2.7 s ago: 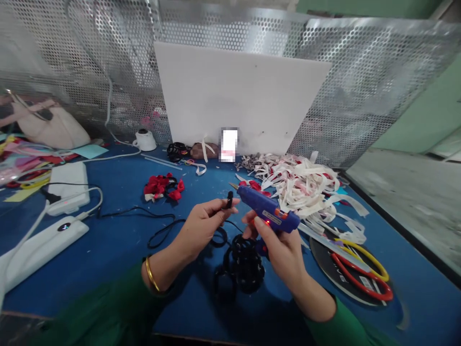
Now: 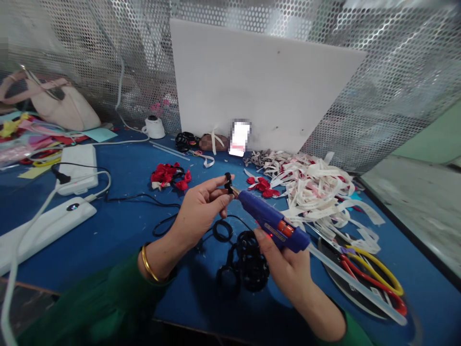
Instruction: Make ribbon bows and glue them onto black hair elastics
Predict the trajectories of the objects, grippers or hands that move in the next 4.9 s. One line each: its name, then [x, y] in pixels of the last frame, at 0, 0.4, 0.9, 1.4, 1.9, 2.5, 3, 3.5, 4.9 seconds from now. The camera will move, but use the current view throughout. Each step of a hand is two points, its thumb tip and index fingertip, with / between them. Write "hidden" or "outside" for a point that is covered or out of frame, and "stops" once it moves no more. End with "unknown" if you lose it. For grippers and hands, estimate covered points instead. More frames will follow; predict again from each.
blue hot glue gun: [274, 222] [272, 222] [275, 217] [281, 214] [276, 219] [303, 202] [264, 208] stops
black hair elastic: [228, 184] [228, 183] [228, 179] [227, 180] [227, 180] [225, 183] [231, 192] [234, 196] [238, 198]
left hand: [239, 196]/[236, 175] [237, 196]/[234, 175] [233, 195]/[234, 171] [234, 194]/[233, 168] [233, 194]/[232, 170] [234, 191]/[230, 177] [240, 198]/[238, 187] [243, 204]/[241, 191] [246, 207]/[244, 193]
right hand: [256, 231]/[265, 242] [255, 229]/[261, 240] [260, 224]/[257, 237] [265, 220]/[258, 234] [258, 229]/[256, 232] [291, 201]/[278, 206] [256, 204]/[257, 210] [283, 190]/[278, 189] [269, 193]/[271, 193]

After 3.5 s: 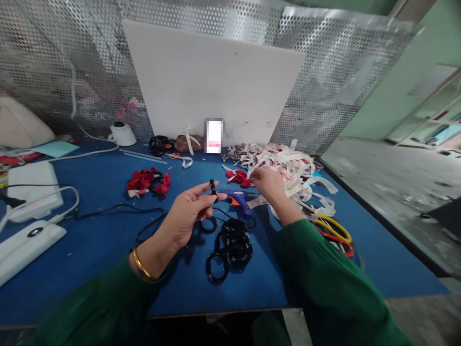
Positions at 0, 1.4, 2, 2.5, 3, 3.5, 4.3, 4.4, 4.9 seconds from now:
black hair elastic: [212, 189] [216, 191] [213, 189] [207, 185] [199, 182] [207, 183] [220, 185] stops
red ribbon bow: hidden [244, 178] [242, 173] [225, 201] [217, 190] [227, 187] [225, 194] stops
left hand: [221, 195]/[219, 184] [223, 197]/[222, 186] [221, 195]/[219, 184] [224, 196]/[212, 177] [214, 189]/[206, 176] [218, 194]/[215, 176] [225, 201]/[226, 180] [226, 202]/[227, 181] [225, 206]/[233, 185]
right hand: [258, 178]/[255, 179] [248, 184]/[250, 184] [250, 177]/[248, 174] [233, 200]/[229, 199] [216, 196]/[221, 188] [227, 185]/[230, 185] [226, 193]/[230, 195] [226, 192]/[230, 195] [223, 196]/[229, 193]

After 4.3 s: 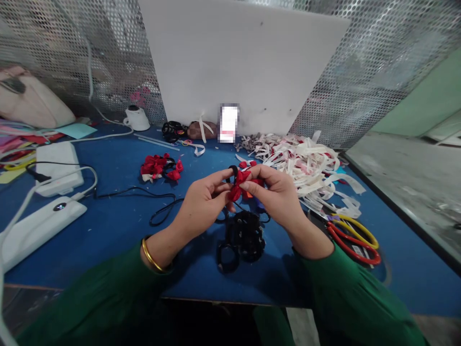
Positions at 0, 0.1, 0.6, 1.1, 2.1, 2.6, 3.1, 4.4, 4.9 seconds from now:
left hand: [239, 192]/[241, 169] [240, 192]/[242, 170] [239, 197]/[248, 175] [240, 192]/[239, 178] [243, 193]/[238, 188] [242, 192]/[238, 196] [239, 193]/[235, 199] [240, 184]/[232, 189] [234, 181]/[225, 187]
right hand: [241, 183]/[245, 185] [241, 182]/[245, 185] [238, 186]/[244, 183] [237, 184]/[246, 178] [240, 178]/[246, 175] [239, 180]/[246, 175] [237, 181]/[245, 175] [248, 172]/[246, 178] [265, 182]/[258, 191]

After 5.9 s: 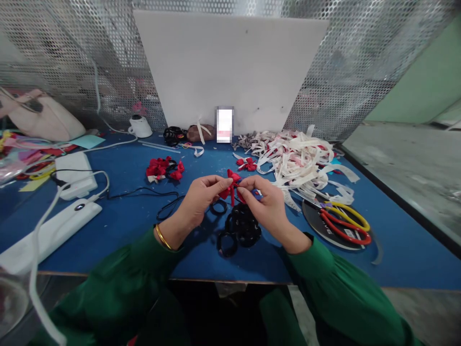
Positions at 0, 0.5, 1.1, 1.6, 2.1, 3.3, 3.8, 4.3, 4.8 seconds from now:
red ribbon bow: [232, 185] [238, 192] [239, 194] [242, 197] [239, 193] [243, 195] stops
left hand: [234, 176]/[229, 190] [240, 191]/[234, 198] [237, 181]/[237, 197] [243, 191]/[237, 201] [240, 190]/[232, 200] [241, 186]/[236, 200] [243, 193]/[235, 204] [243, 195]/[234, 205] [245, 190]/[234, 207]
right hand: [240, 188]/[240, 192] [239, 186]/[241, 175] [244, 184]/[246, 189] [242, 185]/[243, 190] [240, 186]/[241, 192] [242, 185]/[248, 195] stops

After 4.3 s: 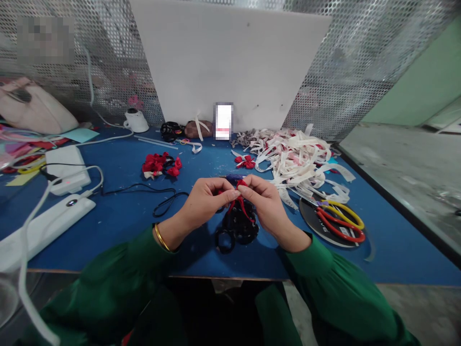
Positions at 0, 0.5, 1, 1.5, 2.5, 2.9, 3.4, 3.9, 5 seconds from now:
left hand: [242, 192]/[232, 202] [244, 187]/[233, 204] [243, 192]/[232, 203] [243, 193]/[231, 204] [240, 188]/[233, 196] [230, 173]/[235, 189] [243, 190]/[236, 193] [245, 191]/[236, 198] [242, 185]/[233, 194]

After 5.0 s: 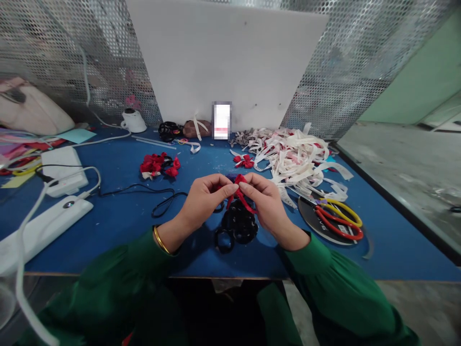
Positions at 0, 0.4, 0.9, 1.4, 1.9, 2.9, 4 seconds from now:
red ribbon bow: [240, 188] [236, 187] [238, 186] [235, 185] [237, 177] [236, 187] [235, 188]
left hand: [240, 184]/[232, 193] [238, 184]/[231, 194] [240, 185]/[232, 194] [238, 185]/[230, 196] [233, 175]/[228, 178] [235, 187]/[228, 194] [235, 183]/[229, 194]
right hand: [239, 183]/[241, 191] [238, 183]/[239, 191] [238, 183]/[241, 190] [236, 183]/[238, 191] [238, 169]/[240, 178] [234, 183]/[237, 192] [235, 183]/[238, 193]

